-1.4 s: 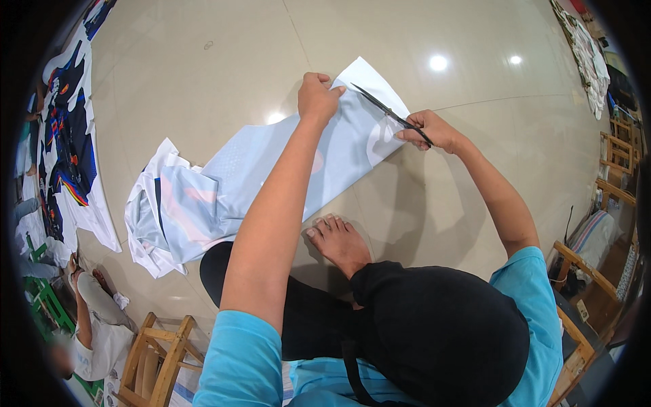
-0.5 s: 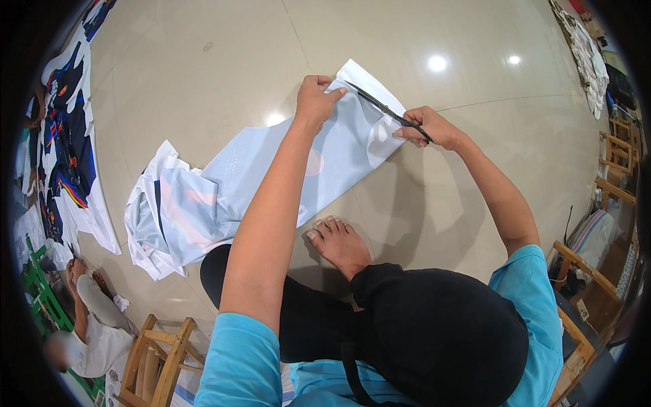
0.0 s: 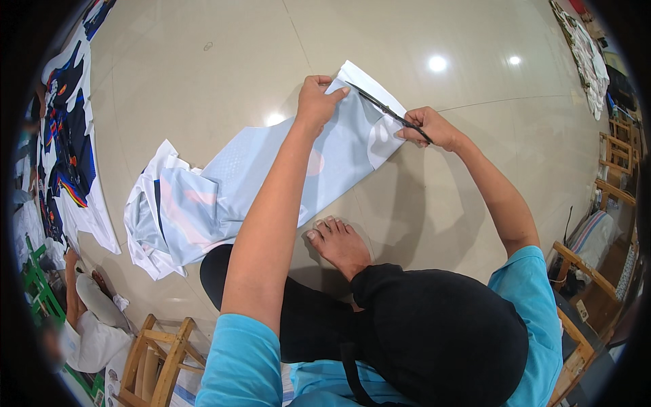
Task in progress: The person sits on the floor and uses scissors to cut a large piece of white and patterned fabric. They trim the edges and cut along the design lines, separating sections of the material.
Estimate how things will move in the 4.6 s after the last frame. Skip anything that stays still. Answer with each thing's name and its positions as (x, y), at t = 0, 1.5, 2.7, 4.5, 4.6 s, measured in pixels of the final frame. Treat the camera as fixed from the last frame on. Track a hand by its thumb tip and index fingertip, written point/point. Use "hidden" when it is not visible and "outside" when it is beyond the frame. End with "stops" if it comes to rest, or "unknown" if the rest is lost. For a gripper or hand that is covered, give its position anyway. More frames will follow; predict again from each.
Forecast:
left hand: (350, 89)/(328, 81) (349, 90)/(328, 81) (347, 88)/(326, 80) (345, 87)/(344, 90) (344, 86)/(343, 89)

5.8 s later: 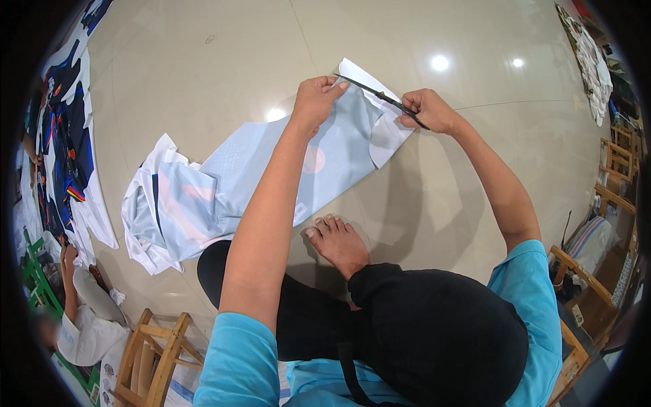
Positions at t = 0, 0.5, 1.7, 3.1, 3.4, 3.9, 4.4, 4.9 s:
black scissors: (384, 98) (391, 82) (466, 218) hidden hidden hidden hidden hidden
small pale blue fabric panel: (307, 161) (307, 159) (326, 322) (259, 322) (277, 314) (435, 267) (373, 269) (538, 98)
large white fabric sheet with blue print: (169, 209) (169, 209) (169, 209) (169, 209) (169, 209) (169, 209) (169, 209) (162, 194)
white fabric offcut strip: (369, 80) (378, 88) (436, 230) hidden hidden hidden hidden hidden
left hand: (348, 84)/(346, 87) (340, 85)/(338, 87) (261, 152)/(259, 153) (307, 187)/(299, 174) (374, 214)/(377, 198) (361, 242)/(361, 203) (395, 226)/(384, 186) (193, 198)/(178, 203)
right hand: (401, 121)/(416, 118) (400, 108)/(413, 104) (453, 232)/(456, 233) (323, 243)/(324, 223) (386, 218)/(386, 196) (507, 185)/(497, 155) (378, 183)/(381, 155) (537, 111)/(541, 106)

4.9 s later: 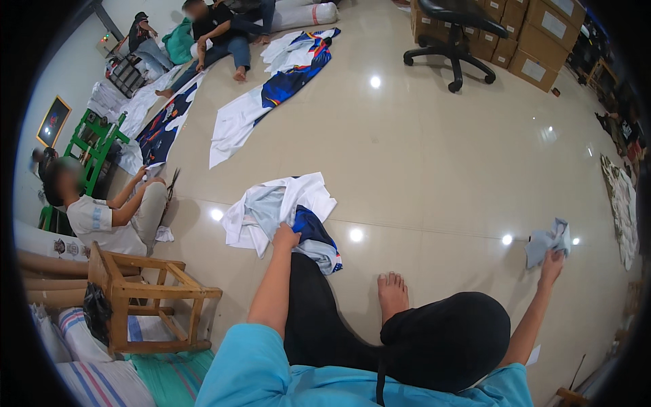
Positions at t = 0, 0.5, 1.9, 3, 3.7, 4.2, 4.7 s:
large white fabric sheet with blue print: (283, 214) (341, 228) (407, 244) (380, 99) (410, 191) (404, 196) (396, 201)
left hand: (300, 233)/(285, 228) (415, 263)/(415, 255) (305, 242)/(312, 227) (156, 98)/(153, 85) (268, 234)/(277, 221) (269, 235)/(261, 234) (258, 238)/(250, 235)
right hand: (546, 252)/(552, 250) (399, 269)/(405, 253) (494, 294)/(500, 268) unknown

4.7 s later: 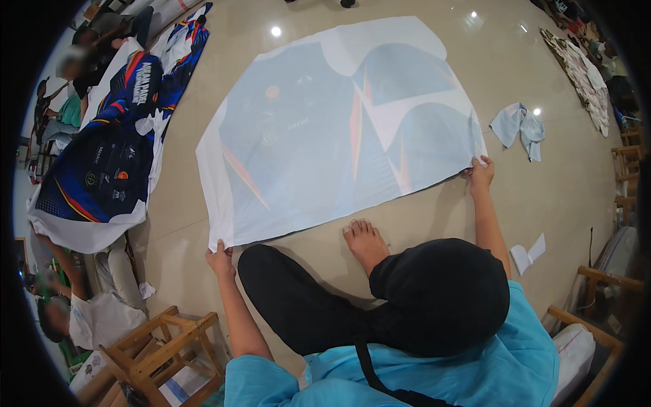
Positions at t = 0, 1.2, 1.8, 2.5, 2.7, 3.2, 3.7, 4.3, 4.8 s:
black scissors: hidden (490, 246) (490, 246) (490, 246) (490, 246) (496, 245) (494, 259) (440, 224) (417, 206)
large white fabric sheet with blue print: (331, 130) (354, 135) (352, 138) (355, 137) (355, 136) (362, 132) stops
left hand: (222, 237)/(215, 238) (207, 217)/(209, 217) (221, 197)/(220, 202) (223, 194)/(220, 197) (223, 193)/(213, 188) (335, 182)/(319, 159) (361, 178)/(344, 158) stops
right hand: (477, 156)/(480, 153) (483, 127)/(485, 126) (460, 115)/(465, 115) (460, 116)/(465, 114) (463, 115)/(470, 109) (495, 240)/(506, 238) (474, 277)/(485, 272) (424, 248)/(424, 258) (418, 231)/(420, 244)

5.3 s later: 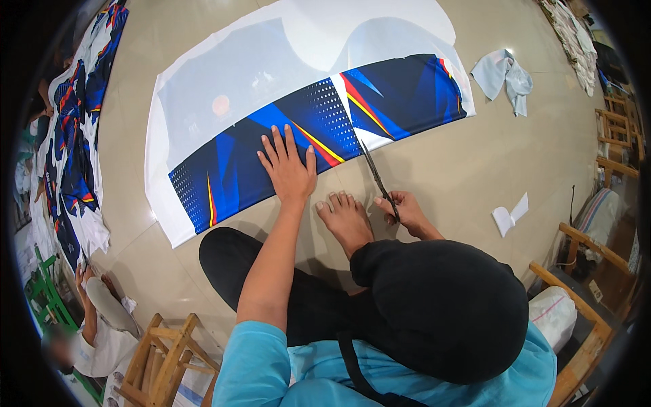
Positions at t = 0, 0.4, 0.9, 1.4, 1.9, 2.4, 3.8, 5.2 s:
black scissors: (378, 180) (374, 176) (375, 178) (374, 177) (374, 178) (372, 171) (369, 167) (367, 161)
right hand: (375, 198)/(385, 210) (372, 199)/(384, 210) (372, 197)/(386, 211) (371, 198)/(385, 211) (372, 200)/(385, 212) (370, 191)/(383, 204) (371, 184)/(379, 198) (362, 180)/(375, 193)

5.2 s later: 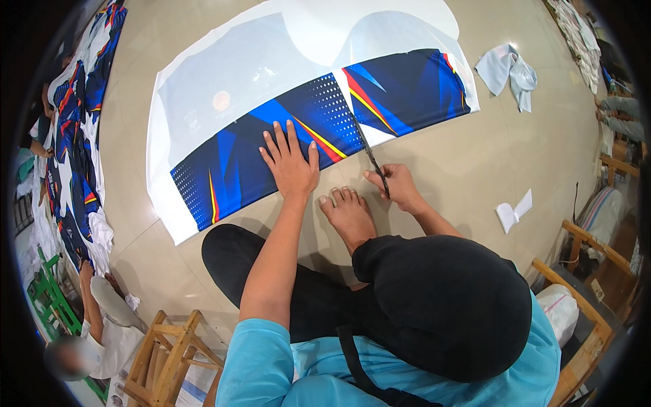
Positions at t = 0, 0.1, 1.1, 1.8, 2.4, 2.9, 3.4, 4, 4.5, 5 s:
black scissors: (369, 153) (368, 151) (365, 138) (363, 131) (362, 131) (357, 118) (357, 120) (354, 112) (350, 102) (348, 104)
right hand: (365, 172)/(378, 185) (365, 172)/(378, 185) (360, 155)/(373, 168) (356, 145)/(370, 158) (354, 146)/(371, 158) (349, 134)/(366, 146) (349, 134)/(365, 145) (345, 125)/(365, 135) (340, 116)/(361, 130) (339, 118)/(361, 130)

